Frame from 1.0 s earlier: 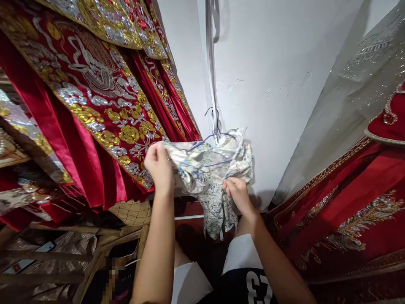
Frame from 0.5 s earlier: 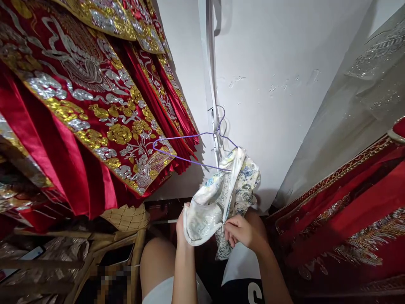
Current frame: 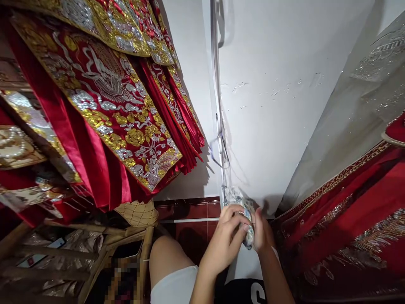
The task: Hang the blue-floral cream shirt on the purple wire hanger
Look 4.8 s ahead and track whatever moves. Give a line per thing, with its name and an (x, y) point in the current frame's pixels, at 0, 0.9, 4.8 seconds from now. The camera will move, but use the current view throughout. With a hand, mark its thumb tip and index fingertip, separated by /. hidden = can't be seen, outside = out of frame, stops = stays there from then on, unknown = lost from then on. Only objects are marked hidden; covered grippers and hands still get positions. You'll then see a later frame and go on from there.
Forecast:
blue-floral cream shirt: (246, 218) (218, 213) (207, 192)
left hand: (250, 227)/(254, 232) (201, 212)/(198, 218) unknown
right hand: (257, 206)/(232, 210) (228, 162)/(225, 163) (221, 217)/(226, 230)

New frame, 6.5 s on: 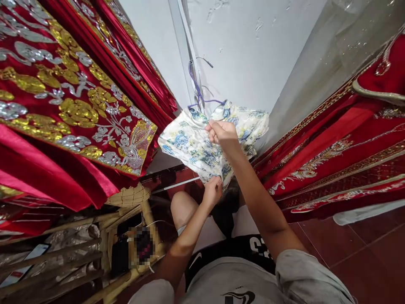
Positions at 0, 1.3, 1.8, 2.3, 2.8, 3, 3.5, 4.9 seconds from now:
blue-floral cream shirt: (209, 148) (204, 149) (220, 166) (221, 178) (220, 188) (224, 176) (207, 152) (219, 153)
left hand: (222, 182)/(221, 188) (133, 149)/(139, 150) (192, 166)/(194, 169) (222, 169)/(222, 153) (206, 173)/(212, 182) (200, 184)/(189, 193) (174, 152)/(170, 159) (173, 125)/(170, 130)
right hand: (206, 113)/(207, 129) (214, 169)/(217, 177) (223, 175)/(231, 185) (214, 170)/(211, 175) (225, 179)/(218, 175) (227, 144)/(224, 147) (230, 125)/(228, 129) (269, 106)/(244, 114)

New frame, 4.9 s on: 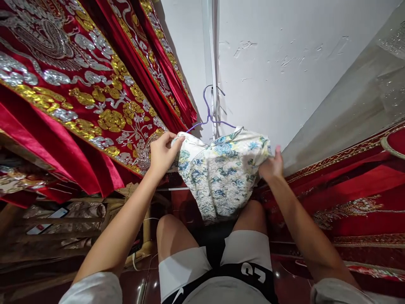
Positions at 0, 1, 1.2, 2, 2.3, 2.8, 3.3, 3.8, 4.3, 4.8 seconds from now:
blue-floral cream shirt: (221, 173) (173, 207) (210, 172) (212, 171) (211, 173) (223, 159) (222, 162) (217, 160) (224, 158) (225, 189)
purple wire hanger: (213, 130) (187, 175) (231, 136) (216, 136) stops
left hand: (184, 139)/(181, 141) (224, 154)/(223, 146) unknown
right hand: (283, 138)/(256, 140) (234, 178)/(231, 153) (256, 161)/(261, 133) (218, 197)/(221, 206) (217, 195)/(220, 207) (215, 201)/(214, 211) (219, 135)/(216, 148) (220, 154)/(219, 166) (219, 184)/(219, 193) (227, 169)/(218, 180)

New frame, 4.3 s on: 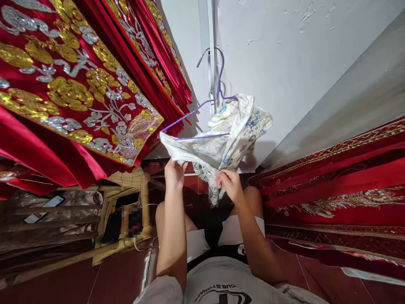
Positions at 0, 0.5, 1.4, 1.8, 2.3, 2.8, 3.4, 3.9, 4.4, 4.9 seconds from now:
blue-floral cream shirt: (223, 146) (223, 180) (208, 173) (222, 166) (230, 157) (223, 163) (190, 197) (196, 178) (200, 163) (198, 155)
purple wire hanger: (212, 114) (212, 114) (212, 114) (230, 119) (218, 117) (214, 117) (160, 139) (180, 130) (208, 116) (208, 116)
left hand: (176, 155)/(180, 156) (211, 165)/(213, 167) (179, 172)/(169, 175) (188, 130)/(190, 125) (172, 114)/(172, 118) (168, 126)/(171, 126) (180, 115)/(186, 116) unknown
right hand: (217, 174)/(216, 183) (225, 157)/(215, 169) (242, 140)/(237, 140) (253, 146)/(246, 136) (271, 129)/(265, 132) (288, 128)/(267, 135) (224, 260)/(208, 212) (239, 188)/(231, 184) (219, 190)/(223, 202) (215, 185)/(217, 193)

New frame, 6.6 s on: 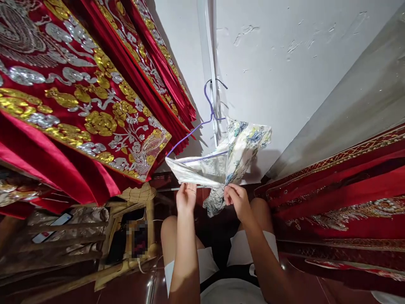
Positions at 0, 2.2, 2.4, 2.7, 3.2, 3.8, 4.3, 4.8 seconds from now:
blue-floral cream shirt: (225, 165) (215, 181) (217, 174) (222, 181) (231, 170) (217, 171) (186, 222) (212, 170)
purple wire hanger: (209, 135) (209, 135) (229, 135) (225, 134) (212, 126) (213, 130) (160, 177) (233, 124)
left hand: (185, 180)/(184, 179) (174, 178)/(180, 178) (186, 158)/(193, 157) (189, 142)/(194, 142) (176, 132)/(173, 134) (173, 136)/(174, 143) (161, 130)/(175, 151) (178, 158)/(196, 157)

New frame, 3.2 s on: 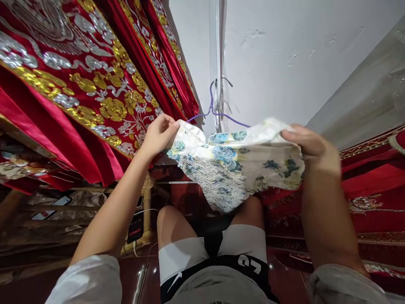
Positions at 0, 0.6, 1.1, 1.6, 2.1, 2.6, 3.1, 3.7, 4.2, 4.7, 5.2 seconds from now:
blue-floral cream shirt: (228, 165) (215, 164) (183, 207) (210, 164) (210, 165) (208, 166) (219, 159) (216, 161) (218, 160) (212, 151) (222, 171)
purple wire hanger: (214, 123) (214, 127) (162, 166) (233, 123) (219, 130) stops
left hand: (180, 126)/(177, 128) (178, 129)/(178, 136) (167, 122)/(178, 143) (180, 150)/(197, 152) (203, 188)/(201, 181) (199, 191)/(197, 184) (217, 193)/(217, 194) (216, 195)/(219, 198) (219, 138)/(220, 138) (157, 135)/(162, 135) (191, 166)/(193, 167)
right hand: (271, 137)/(270, 142) (294, 127)/(258, 131) (215, 194)/(206, 161) (254, 150)/(264, 124) (223, 182)/(227, 166) (217, 184)/(218, 190) (217, 193)/(220, 202) (228, 134)/(230, 143) (224, 142)/(223, 154) (218, 169)/(218, 178) (224, 183)/(226, 193)

